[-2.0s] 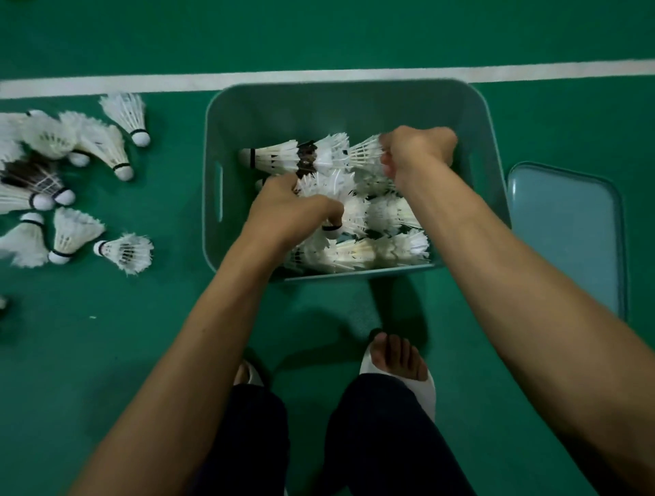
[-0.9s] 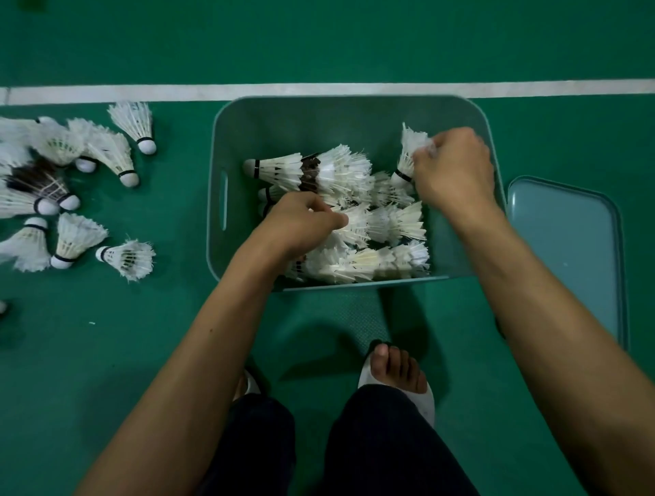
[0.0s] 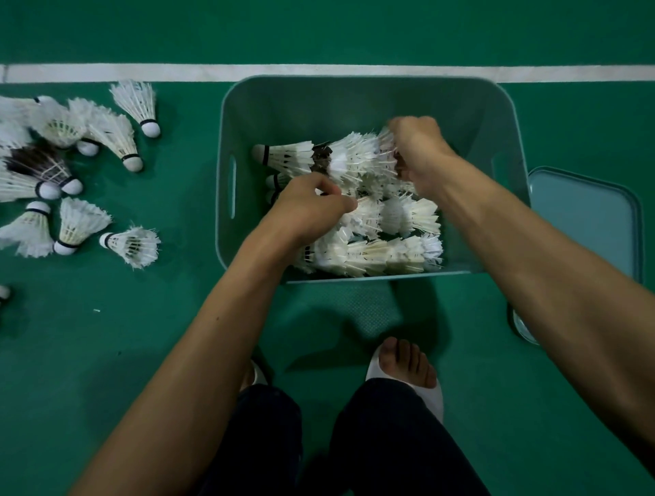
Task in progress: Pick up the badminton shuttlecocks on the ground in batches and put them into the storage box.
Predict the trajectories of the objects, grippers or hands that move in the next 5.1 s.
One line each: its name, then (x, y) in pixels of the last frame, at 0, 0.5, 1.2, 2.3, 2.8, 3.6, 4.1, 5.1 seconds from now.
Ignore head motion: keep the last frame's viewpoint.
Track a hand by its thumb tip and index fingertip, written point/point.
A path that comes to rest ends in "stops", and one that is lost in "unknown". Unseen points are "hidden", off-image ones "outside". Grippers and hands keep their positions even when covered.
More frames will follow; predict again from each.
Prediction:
white shuttlecock: hidden (395, 170) (398, 149) (402, 151) (402, 151) (402, 151) (402, 151) hidden
frayed white shuttlecock: (132, 245) (132, 245) (132, 245) (132, 245) (120, 233) (335, 68) (432, 161) (415, 156)
white shuttlecock: (79, 224) (79, 224) (79, 224) (79, 224) (79, 223) (228, 115) (343, 192) (338, 181)
white shuttlecock: (29, 229) (29, 229) (29, 229) (29, 229) (31, 219) (188, 116) hidden hidden
left hand: (354, 196)/(345, 196) (385, 187)/(381, 157) (332, 190)/(304, 135) (50, 273)/(1, 258) (82, 238)/(68, 228) (262, 144)/(235, 187) (346, 223)/(320, 226) (349, 206)/(315, 206)
right hand: (394, 132)/(388, 134) (397, 162)/(409, 173) (418, 149)/(415, 141) (108, 311)/(80, 298) (127, 260)/(123, 231) (363, 101)/(353, 69) (456, 148)/(448, 157) (426, 137)/(416, 131)

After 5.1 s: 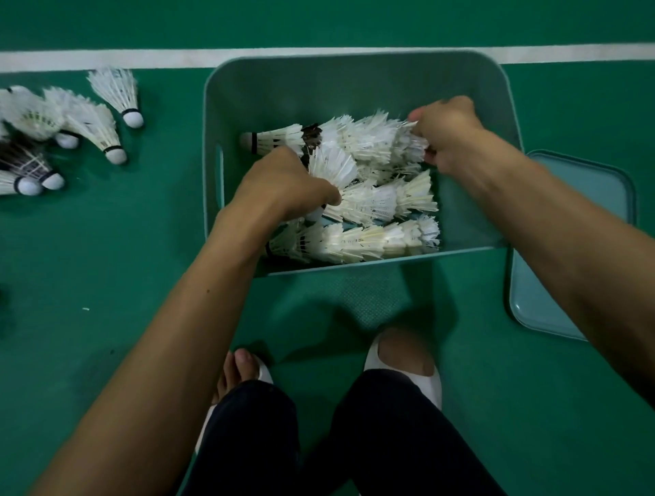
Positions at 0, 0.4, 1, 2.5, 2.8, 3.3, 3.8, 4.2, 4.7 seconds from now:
white shuttlecock: (331, 169) (347, 175) (343, 200) (311, 173) (274, 189) (276, 184) (247, 188) (247, 188) (258, 183)
white shuttlecock: hidden hidden hidden hidden hidden hidden (340, 169) (354, 158) (309, 181)
left hand: (342, 195)/(307, 195) (359, 196)/(322, 207) (369, 224)/(328, 230) (338, 229)/(331, 227) (340, 238)/(350, 238) (310, 235)/(309, 228) (347, 158)/(324, 146) (344, 177)/(332, 167) (293, 221)/(273, 171)
right hand: (420, 120)/(411, 115) (435, 129)/(431, 105) (353, 198)/(369, 203) (338, 158)/(341, 155) (306, 176)/(306, 174) (299, 156)/(309, 170) (360, 157)/(359, 208) (378, 166)/(380, 172) (339, 184)/(332, 187)

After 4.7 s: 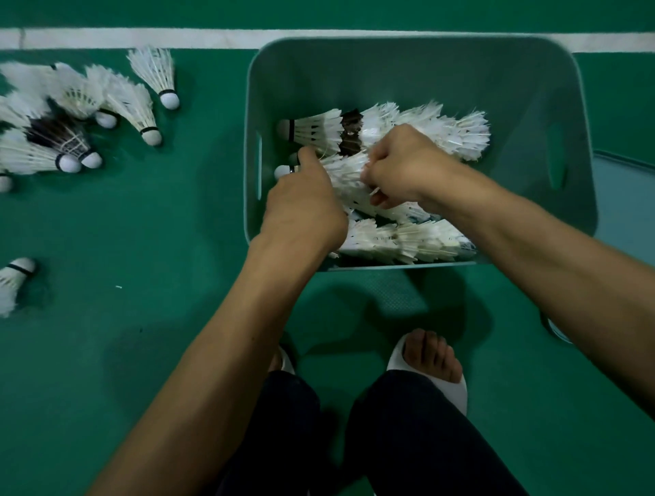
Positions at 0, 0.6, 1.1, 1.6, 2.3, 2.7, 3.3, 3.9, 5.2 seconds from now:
cream-white shuttlecock: (138, 112) (138, 112) (138, 112) (141, 122) outside (410, 170) (372, 170) hidden hidden
black-feathered shuttlecock: (68, 138) (68, 138) (68, 138) (55, 129) outside (341, 77) (331, 105) (383, 145) (376, 171)
white shuttlecock: (36, 155) (36, 155) (36, 155) (18, 147) hidden hidden hidden (429, 143) (409, 169)
left hand: (328, 213)/(309, 160) (313, 193)/(315, 162) (140, 194)/(100, 184) (75, 130)/(34, 134) outside (391, 87)/(344, 72) (379, 124)/(340, 92) (412, 177)/(409, 117) (385, 200)/(378, 162)
right hand: (376, 176)/(368, 180) (376, 147)/(385, 160) (150, 63)/(156, 39) (109, 114)/(121, 128) outside (435, 157)/(433, 165) (399, 168)/(390, 165) (437, 153)/(415, 109) (427, 143)/(439, 157)

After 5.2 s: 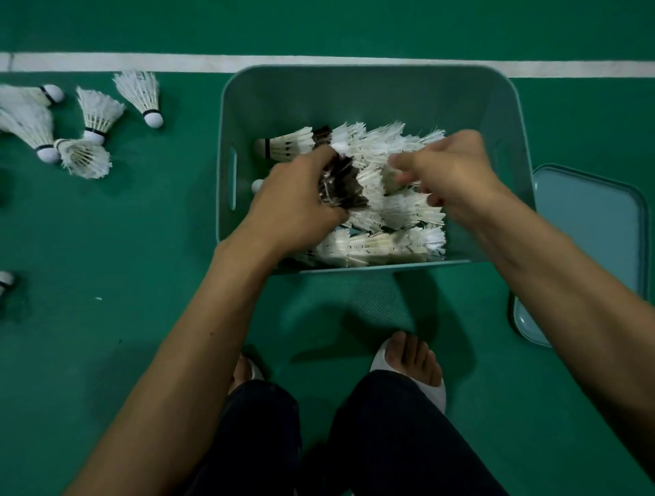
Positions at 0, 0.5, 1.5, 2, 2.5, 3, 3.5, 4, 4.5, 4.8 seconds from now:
black-feathered shuttlecock: (341, 183) (437, 175) (391, 187) stops
white shuttlecock: (141, 96) (141, 96) (141, 96) (141, 102) (221, 123) (314, 148) (425, 177) (418, 182) (411, 189) (411, 189)
white shuttlecock: (83, 156) (83, 156) (83, 156) (97, 159) (164, 157) (255, 154) (382, 150) (385, 164) (470, 158) (421, 187)
white shuttlecock: (98, 115) (98, 115) (98, 115) (98, 115) (157, 115) (234, 116) (341, 118) (344, 134) (356, 141) (369, 181)
left hand: (350, 209)/(343, 175) (351, 217)/(350, 170) (153, 134)/(144, 111) (85, 187)/(76, 142) unknown
right hand: (388, 157)/(401, 170) (463, 174)/(464, 187) (210, 36)/(220, 58) (132, 102)/(140, 100) unknown

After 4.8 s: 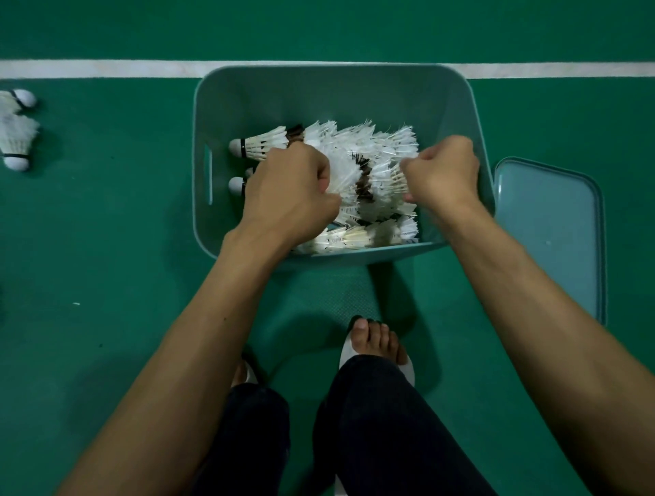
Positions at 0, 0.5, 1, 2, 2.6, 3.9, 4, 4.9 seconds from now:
white shuttlecock: (339, 174) (360, 171) (446, 134) (403, 181) (408, 176) stops
ragged white shuttlecock: outside outside outside outside outside outside outside (303, 88)
cream-white shuttlecock: outside outside outside outside outside outside outside (281, 58)
white shuttlecock: (16, 140) (16, 140) (16, 140) (16, 140) (16, 140) (39, 145) (42, 126) (295, 214)
left hand: (321, 197)/(311, 198) (343, 197)/(329, 186) (393, 188)/(393, 167) (372, 173)/(386, 162) (294, 137)/(307, 113) outside (9, 161)/(5, 179) (330, 89)/(314, 122)
right hand: (412, 164)/(410, 172) (404, 157)/(416, 177) (466, 127)/(461, 121) (421, 177)/(424, 171) (339, 45)/(334, 60) (5, 109)/(6, 88) (5, 84)/(7, 59) (324, 214)/(330, 205)

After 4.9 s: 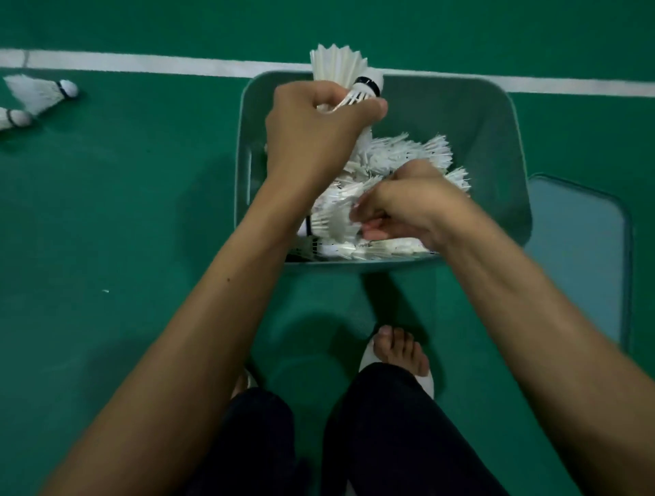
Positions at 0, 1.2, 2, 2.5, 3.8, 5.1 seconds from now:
ragged white shuttlecock: (357, 99) (298, 123) (332, 167) (312, 146) (325, 140) hidden
cream-white shuttlecock: (337, 68) (299, 85) (346, 131) (361, 168) (290, 243) (292, 239)
white shuttlecock: (330, 219) (296, 235) (292, 239) (292, 239) hidden hidden
left hand: (382, 101)/(362, 132) (349, 128)/(331, 138) (362, 174)/(350, 182) (348, 141)/(337, 153) (324, 160)/(318, 148) unknown
right hand: (359, 221)/(365, 213) (330, 243)/(332, 232) (394, 147)/(372, 115) (375, 169)/(383, 160) (352, 236)/(344, 235) (308, 240)/(315, 246)

